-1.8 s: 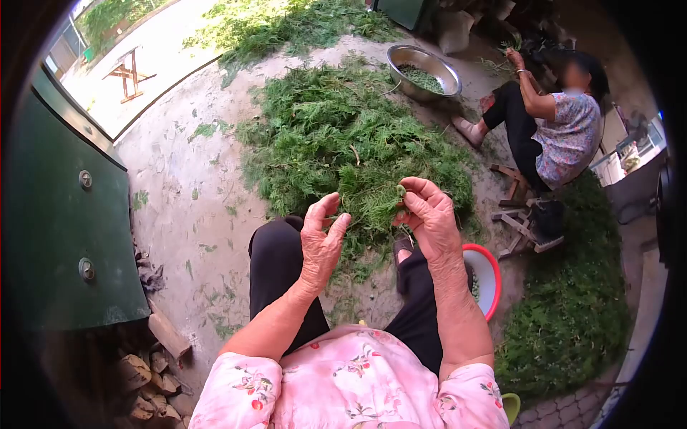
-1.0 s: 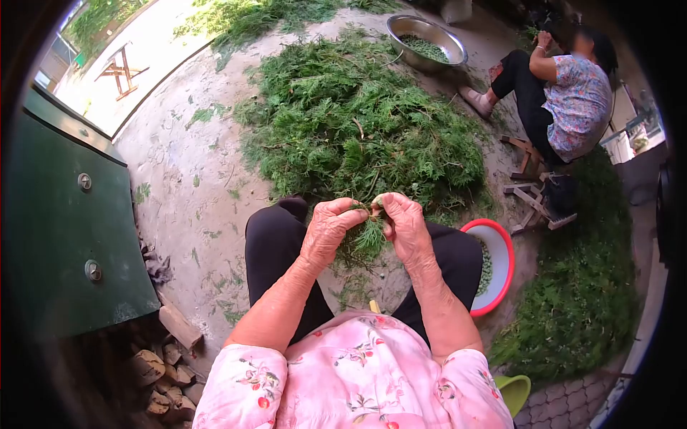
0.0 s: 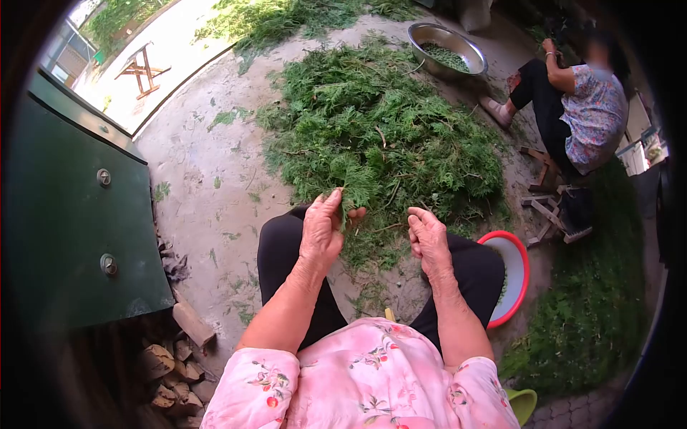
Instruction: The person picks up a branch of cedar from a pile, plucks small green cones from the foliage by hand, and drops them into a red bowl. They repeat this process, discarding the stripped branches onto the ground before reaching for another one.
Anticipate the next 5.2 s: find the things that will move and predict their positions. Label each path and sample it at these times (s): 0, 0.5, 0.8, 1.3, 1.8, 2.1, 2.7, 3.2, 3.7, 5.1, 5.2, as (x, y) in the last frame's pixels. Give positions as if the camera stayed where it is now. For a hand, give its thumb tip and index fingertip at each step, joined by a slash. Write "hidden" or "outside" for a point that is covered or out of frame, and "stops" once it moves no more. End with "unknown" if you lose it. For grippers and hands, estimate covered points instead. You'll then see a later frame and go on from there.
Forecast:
small green cedar sprig: (352, 193) (257, 66) hidden hidden hidden hidden hidden hidden hidden hidden hidden
forked cedar branch with cones: hidden hidden hidden hidden (352, 188) (376, 197) (408, 195) (405, 234) (399, 239) (392, 259) (390, 259)
left hand: (338, 191)/(343, 193) (253, 86)/(255, 81) (289, 111)/(289, 111) (298, 160)/(292, 148) (343, 187)/(338, 184) (366, 204)/(364, 197) (391, 242)/(390, 224) (388, 274)/(387, 264) (402, 256)/(399, 240) (389, 260)/(388, 268) (394, 263)/(391, 270)
right hand: (412, 215)/(408, 211) (426, 219)/(421, 218) (415, 217)/(409, 218) (418, 222)/(409, 223) (421, 223)/(411, 225) (430, 220)/(421, 220) (432, 216)/(420, 217) (425, 240)/(413, 245) (393, 253)/(389, 263) (414, 248)/(409, 239) (403, 254)/(400, 246)

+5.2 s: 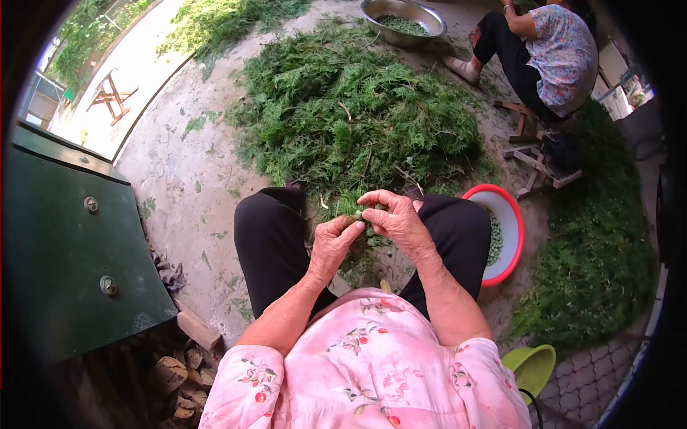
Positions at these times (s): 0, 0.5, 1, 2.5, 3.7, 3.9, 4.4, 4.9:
left hand: (362, 224)/(362, 231) (362, 226)/(362, 231) (356, 216)/(355, 218) (360, 225)/(353, 215) (352, 227)/(346, 198) (350, 226)/(346, 203) (346, 219)/(345, 212) (353, 222)/(353, 219)
right hand: (368, 213)/(364, 205) (361, 216)/(362, 212) (392, 197)/(386, 196) (360, 218)/(362, 213) (359, 223)/(360, 211) (358, 221)/(360, 212) (363, 210)/(362, 208) (360, 216)/(358, 211)

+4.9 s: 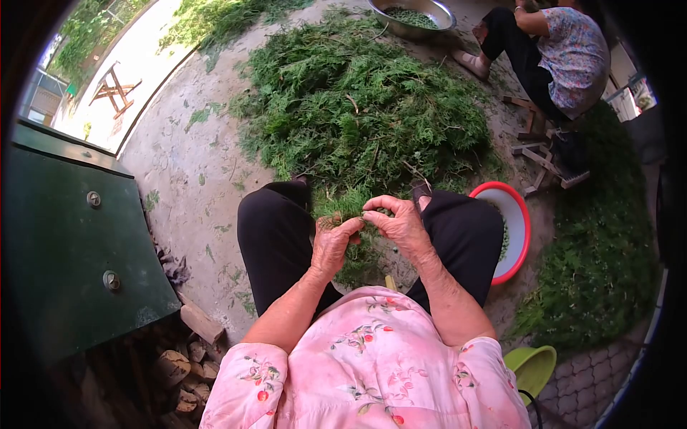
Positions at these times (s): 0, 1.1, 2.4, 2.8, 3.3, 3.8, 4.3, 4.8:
forked cedar branch with cones: (350, 217) (353, 216) (369, 210) (366, 206) (369, 215) (371, 210) (376, 216) (401, 179)
left hand: (361, 221)/(360, 217) (354, 212)/(354, 212) (349, 187)/(352, 192) (365, 190)/(369, 195) (355, 195)/(359, 200) (351, 187)/(357, 189) (347, 214)/(357, 212) (331, 181)/(321, 167)
right hand: (368, 215)/(366, 209) (366, 217)/(367, 215) (495, 224)/(482, 221) (381, 239)/(374, 232) (389, 237)/(392, 230) (484, 241)/(471, 241) (384, 230)/(376, 228) (397, 212)/(399, 197)

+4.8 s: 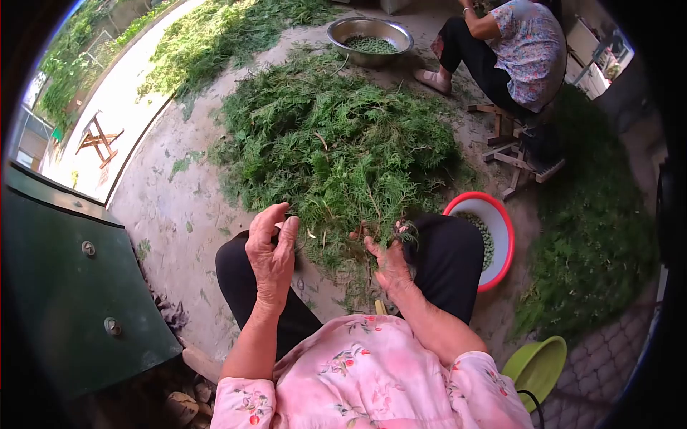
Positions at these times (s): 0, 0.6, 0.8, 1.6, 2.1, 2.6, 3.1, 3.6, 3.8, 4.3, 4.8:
forked cedar branch with cones: (365, 209) (361, 202) (336, 211) (329, 226) (341, 226) (348, 227) (347, 237) (346, 244) (348, 247) (350, 249) (356, 248)
left hand: (295, 222)/(286, 210) (354, 220)/(327, 207) (333, 224)/(329, 216) (285, 207)/(294, 203) (342, 226)/(343, 232) (338, 222)/(342, 220) (334, 227)/(330, 222) (348, 242)/(339, 232) (352, 245)/(344, 237) (354, 244)/(347, 241) (351, 243)/(347, 244)
right hand: (365, 240)/(366, 226) (361, 256)/(356, 238) (355, 266)/(346, 246) (350, 268)/(347, 253) (362, 271)/(352, 255) (345, 279)/(336, 268) (375, 258)/(369, 240) (353, 241)/(353, 224) (357, 237)/(358, 229) (360, 242)/(352, 223) (382, 213)/(384, 207)

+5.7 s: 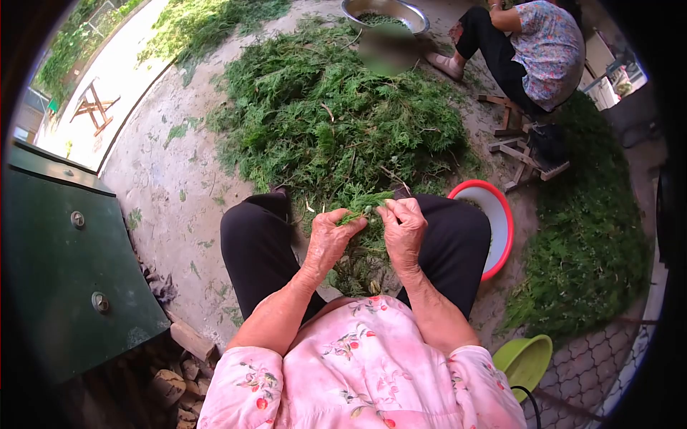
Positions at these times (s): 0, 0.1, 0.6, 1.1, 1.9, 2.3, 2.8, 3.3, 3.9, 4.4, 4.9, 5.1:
forked cedar branch with cones: (363, 220) (366, 220) (363, 218) (368, 220) (374, 232) (378, 228) (386, 233) (387, 236) (377, 231) stops
left hand: (364, 221)/(360, 223) (361, 220)/(358, 223) (362, 219)/(356, 222) (366, 226)/(363, 225) (372, 227)/(370, 221) (371, 227)/(366, 217) (376, 236)/(373, 227) (372, 236)/(373, 235) (365, 228)/(362, 227) (373, 235)/(364, 226) (364, 231)/(360, 224) (364, 230)/(361, 225)
right hand: (383, 208)/(387, 200) (393, 203)/(396, 198) (375, 209)/(374, 211) (375, 209)/(376, 215) (532, 226)/(526, 222) (524, 251)/(533, 244) (471, 211)/(464, 209) (387, 231)/(382, 224) (409, 214)/(409, 213) (382, 234)/(378, 232) (406, 223)/(403, 218) (398, 230)/(391, 230)

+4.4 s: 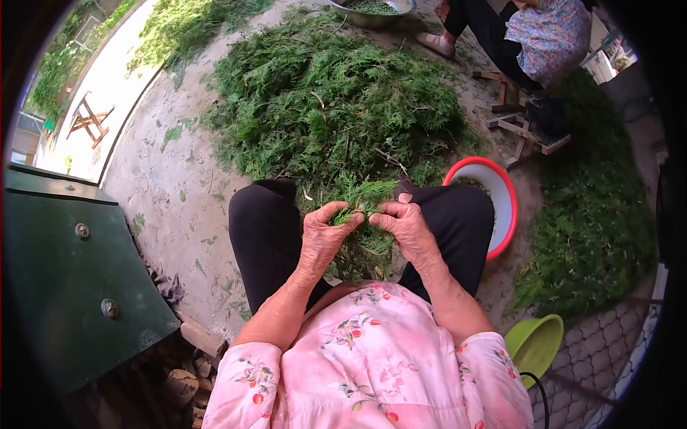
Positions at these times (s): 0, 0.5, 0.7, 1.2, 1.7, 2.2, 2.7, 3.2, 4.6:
forked cedar branch with cones: (365, 212) (364, 212) (367, 213) (365, 215) (371, 217) (368, 218) (365, 217) (351, 215) (336, 208)
left hand: (363, 217)/(353, 209) (355, 214)/(350, 208) (354, 213)/(351, 209) (360, 219)/(357, 216) (359, 220)/(356, 214) (361, 219)/(360, 217) (360, 222)/(361, 222) (337, 207)/(337, 206) (324, 196)/(333, 196)
right hand: (372, 216)/(369, 214) (396, 203)/(393, 198) (389, 211)/(382, 211) (374, 209)/(378, 203) (390, 201)/(386, 200) (372, 215)/(367, 208) (368, 215)/(369, 211) (415, 213)/(408, 221) (364, 230)/(360, 217)

